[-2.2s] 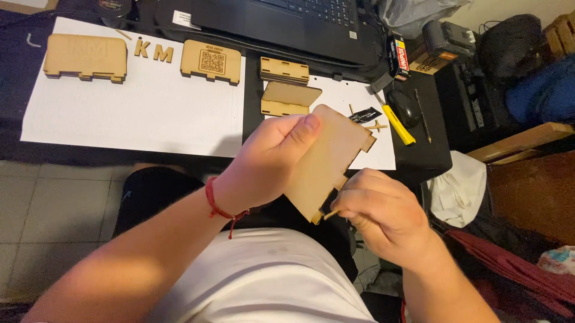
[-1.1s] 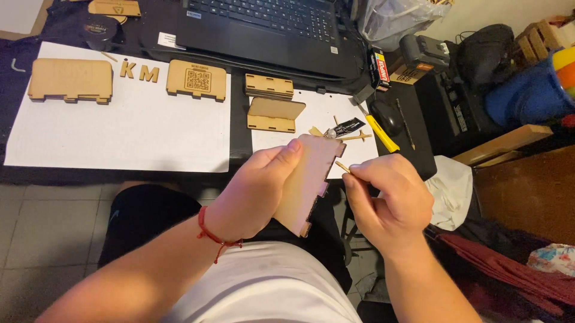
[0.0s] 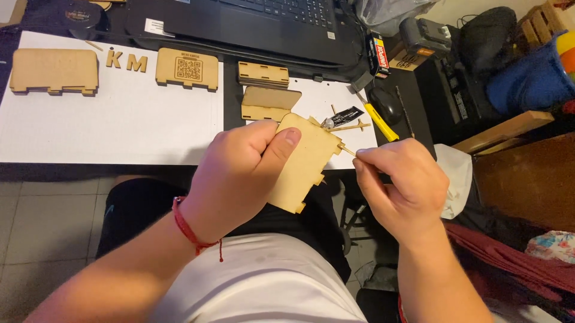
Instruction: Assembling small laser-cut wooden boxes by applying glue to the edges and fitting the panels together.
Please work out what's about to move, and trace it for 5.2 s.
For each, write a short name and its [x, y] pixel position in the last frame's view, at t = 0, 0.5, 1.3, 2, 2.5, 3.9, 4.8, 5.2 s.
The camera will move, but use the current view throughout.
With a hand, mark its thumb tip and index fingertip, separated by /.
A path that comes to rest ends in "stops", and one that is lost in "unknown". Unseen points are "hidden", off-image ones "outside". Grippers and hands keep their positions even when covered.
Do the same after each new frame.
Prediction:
plain wooden panel with three tabs: [301, 162] [298, 169] [300, 181] [303, 184] stops
small wooden glue applicator stick: [350, 153] [355, 166] [330, 170] [338, 169] [331, 178] [347, 177] [338, 175] [334, 184]
left hand: [291, 132]/[260, 167] [288, 124]/[304, 162] [300, 139]/[311, 172] [304, 142]/[313, 182] [305, 143]/[308, 184] [310, 151]/[303, 186] [308, 150]/[311, 188] [306, 148]/[301, 187]
right hand: [362, 156]/[360, 161] [364, 172]/[366, 170] [341, 177]/[336, 179] [348, 179]/[342, 175] [342, 188]/[334, 187] [360, 187]/[353, 185] [346, 182]/[343, 184] [345, 193]/[340, 196]

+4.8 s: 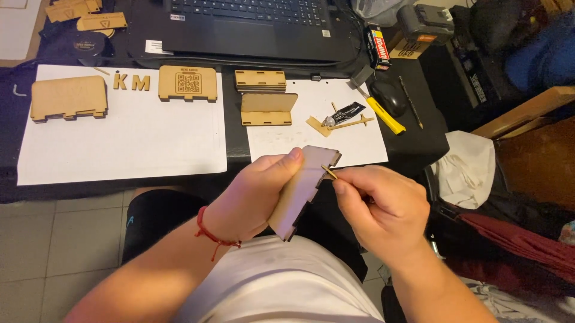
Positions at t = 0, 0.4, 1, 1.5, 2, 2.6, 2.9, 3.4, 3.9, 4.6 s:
small wooden glue applicator stick: [331, 173] [328, 182] [326, 183] [326, 182] [326, 185] [336, 186] [324, 180] [325, 184] [328, 181] [325, 193]
left hand: [301, 150]/[308, 188] [299, 149]/[297, 187] [302, 153]/[304, 193] [304, 155]/[296, 192] [304, 159]/[300, 195] [301, 160]/[305, 200] [303, 162]/[302, 199] [300, 159]/[298, 200] [303, 160]/[314, 200] [302, 161]/[301, 200]
right hand: [339, 179]/[337, 181] [340, 190]/[336, 193] [335, 189]/[326, 193] [338, 187]/[333, 186] [331, 190]/[333, 189] [347, 195]/[343, 189] [333, 188]/[328, 189] [333, 192]/[331, 198] [338, 185]/[326, 197] [329, 194]/[331, 212]

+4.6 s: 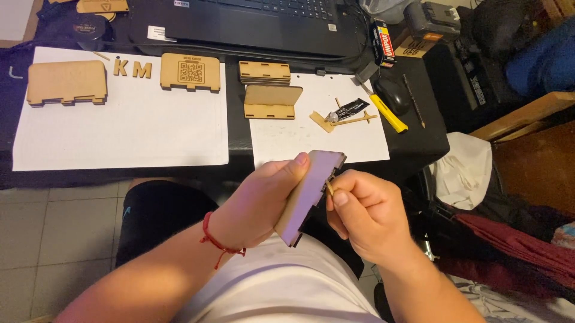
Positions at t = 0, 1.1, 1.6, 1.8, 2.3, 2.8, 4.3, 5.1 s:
plain wooden panel with three tabs: [308, 196] [311, 194] [310, 195] [310, 196] [309, 196] [308, 197] [296, 148] [256, 120]
small wooden glue applicator stick: [331, 188] [334, 190] [332, 195] [331, 195] [336, 196] [346, 183] [355, 176] [338, 123]
left hand: [307, 156]/[305, 195] [298, 154]/[309, 189] [297, 155]/[309, 189] [296, 156]/[307, 190] [309, 154]/[297, 193] [307, 155]/[294, 190] [287, 119]/[256, 150] [240, 95]/[227, 129]
right hand: [335, 190]/[336, 209] [339, 193]/[331, 212] [339, 198]/[334, 217] [338, 199]/[333, 217] [343, 197]/[341, 218] [353, 186]/[349, 206] [361, 182]/[365, 178] [349, 128]/[345, 125]

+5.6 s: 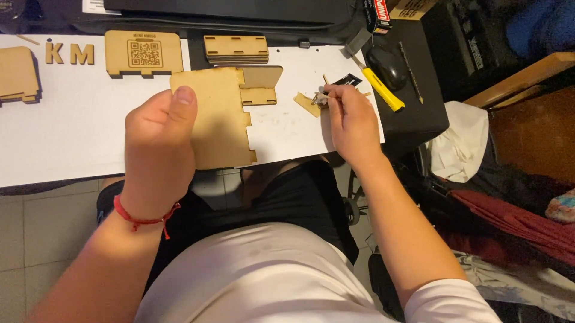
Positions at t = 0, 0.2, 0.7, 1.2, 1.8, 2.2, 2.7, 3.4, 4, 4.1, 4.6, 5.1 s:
plain wooden panel with three tabs: [216, 118] [213, 119] [216, 119] [211, 123] [207, 125] [207, 126] [209, 127] [240, 147] [263, 178] [262, 179] [265, 183] [268, 185]
small wooden glue applicator stick: [323, 95] [323, 96] [324, 95] [317, 111] [315, 109] [315, 111] [314, 113] [330, 120] [293, 174] [296, 159] [296, 185] [305, 158]
left hand: [187, 90]/[163, 133] [184, 93]/[160, 134] [189, 93]/[170, 134] [182, 96]/[179, 138] [179, 97]/[165, 141] [179, 97]/[169, 141] [182, 100]/[168, 143] [216, 117]/[236, 133] [244, 132]/[267, 166] [245, 132]/[269, 165] [249, 138]/[269, 174] [253, 140]/[274, 174]
right hand: [333, 100]/[329, 99] [333, 104]/[329, 102] [330, 105]/[329, 108] [326, 116]/[325, 114] [320, 118]/[321, 114] [323, 118]/[322, 118] [326, 120]/[324, 135] [340, 123]/[329, 144] [310, 170]/[301, 197] [311, 159]/[299, 184] [315, 176]/[299, 195] [320, 162]/[312, 169]

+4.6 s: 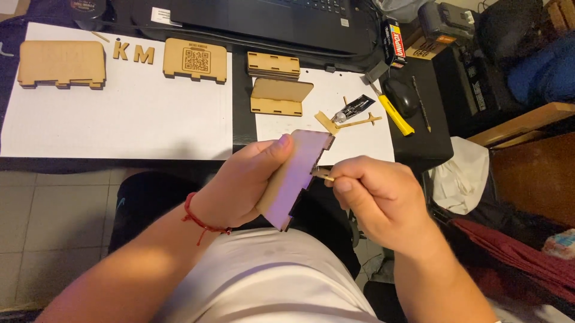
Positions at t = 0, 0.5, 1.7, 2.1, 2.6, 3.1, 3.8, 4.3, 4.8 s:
plain wooden panel with three tabs: [294, 178] [296, 180] [295, 160] [296, 154] [297, 154] [299, 156] [296, 155] [297, 158] [292, 158]
small wooden glue applicator stick: [326, 178] [333, 158] [354, 171] [332, 173] [332, 172] [337, 169] [339, 166] [326, 169] [328, 170]
left hand: [285, 137]/[298, 171] [289, 140]/[302, 171] [279, 126]/[251, 156] [283, 124]/[247, 156] [287, 129]/[253, 161] [288, 128]/[255, 162] [286, 126]/[251, 156] [285, 125]/[250, 157] [281, 124]/[248, 153]
right hand: [343, 171]/[327, 187] [346, 162]/[338, 168] [366, 178]/[361, 173] [346, 175]/[348, 180] [349, 176]/[351, 189] [357, 171]/[355, 183] [351, 168]/[350, 179] [341, 172]/[335, 169] [343, 168]/[336, 167]

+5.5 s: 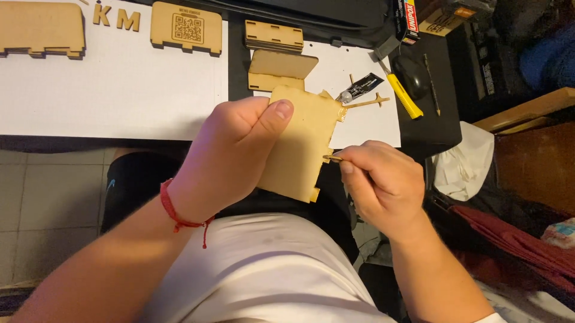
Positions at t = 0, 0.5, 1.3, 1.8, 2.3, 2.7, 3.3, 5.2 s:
plain wooden panel with three tabs: [297, 144] [302, 145] [298, 147] [297, 145] [293, 127] [287, 118] [286, 111] [83, 115]
small wooden glue applicator stick: [333, 158] [354, 164] [334, 161] [351, 157] [379, 139] [345, 166] [361, 172] hidden
left hand: [284, 103]/[250, 139] [287, 105]/[248, 139] [285, 109]/[249, 144] [285, 107]/[248, 141] [278, 96]/[243, 135] [273, 87]/[239, 125] [269, 79]/[291, 98] [47, 111]/[57, 84]
right hand: [346, 159]/[337, 161] [365, 164]/[356, 168] [342, 160]/[336, 167] [361, 162]/[353, 157] [387, 146]/[383, 141] [350, 175]/[353, 167] [370, 179]/[365, 172] unknown

